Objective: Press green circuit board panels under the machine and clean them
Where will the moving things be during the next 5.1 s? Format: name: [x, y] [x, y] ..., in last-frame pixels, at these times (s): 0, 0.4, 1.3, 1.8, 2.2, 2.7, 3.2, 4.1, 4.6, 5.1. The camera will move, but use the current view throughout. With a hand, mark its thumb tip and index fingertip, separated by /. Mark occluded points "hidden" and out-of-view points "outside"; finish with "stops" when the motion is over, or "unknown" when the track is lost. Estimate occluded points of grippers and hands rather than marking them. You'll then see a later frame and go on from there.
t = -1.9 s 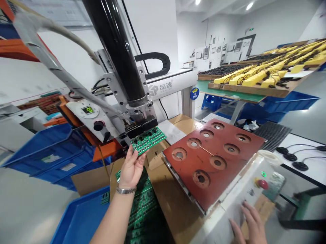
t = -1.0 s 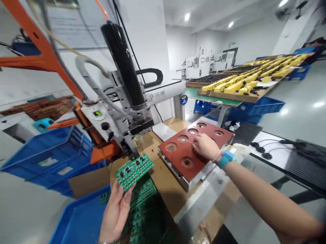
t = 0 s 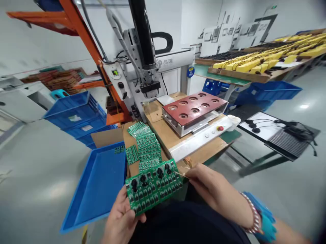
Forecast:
green circuit board panel with black glue blobs: [154, 186] [153, 189] [157, 186] [157, 186] [157, 187] [156, 186] [156, 186] [157, 188] [159, 189] [159, 190]
thin wooden stick: [181, 175] [185, 175] [184, 171] [181, 173] [181, 173] [185, 173] [187, 171] [186, 174] [186, 172] [186, 171]
left hand: [137, 206]/[130, 183] [135, 211]/[129, 186] [141, 205]/[135, 182] [143, 205]/[135, 183] [141, 207]/[133, 183] [139, 207]/[132, 182] [137, 207]/[131, 183] [139, 211]/[133, 185] [143, 210]/[136, 186] [144, 211]/[135, 186]

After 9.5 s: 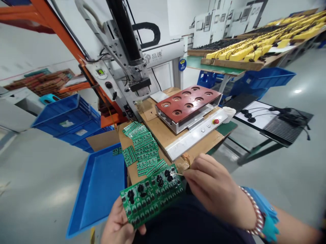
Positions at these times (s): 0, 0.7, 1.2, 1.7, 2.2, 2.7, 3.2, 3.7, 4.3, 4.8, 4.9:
thin wooden stick: [179, 175] [176, 176] [178, 178] [178, 175] [178, 181] [173, 180] [173, 180] [170, 182] [173, 182] stops
left hand: [135, 222]/[129, 193] [135, 223]/[130, 194] [134, 221]/[130, 193] [135, 218]/[129, 192] [133, 222]/[131, 192] [135, 226]/[134, 193] [136, 227]/[135, 195] [137, 226]/[135, 194] stops
right hand: [190, 179]/[183, 179] [187, 180]/[180, 182] [190, 181]/[183, 184] [191, 179]/[183, 180] [191, 185]/[184, 187] [185, 184]/[178, 186] [184, 183]/[176, 185] [183, 185]/[176, 188] [185, 185]/[179, 188] [185, 187]/[177, 190] [186, 187]/[179, 191]

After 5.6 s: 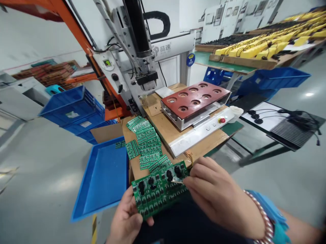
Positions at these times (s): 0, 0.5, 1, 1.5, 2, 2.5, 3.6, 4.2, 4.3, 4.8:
thin wooden stick: [178, 182] [178, 179] [178, 182] [177, 182] [179, 177] [181, 175] [169, 180] [164, 186] [165, 185] [167, 181]
left hand: [142, 215]/[140, 186] [142, 216]/[139, 186] [140, 215]/[138, 184] [139, 214]/[138, 184] [141, 216]/[140, 186] [142, 217]/[140, 188] [147, 214]/[143, 185] [147, 218]/[143, 187] stops
right hand: [192, 186]/[187, 191] [192, 183]/[185, 187] [192, 185]/[185, 189] [190, 185]/[185, 189] [192, 179]/[185, 182] [192, 178]/[184, 180] [184, 182]/[175, 184] [179, 187]/[172, 190] [181, 187]/[173, 188] [182, 183]/[173, 183]

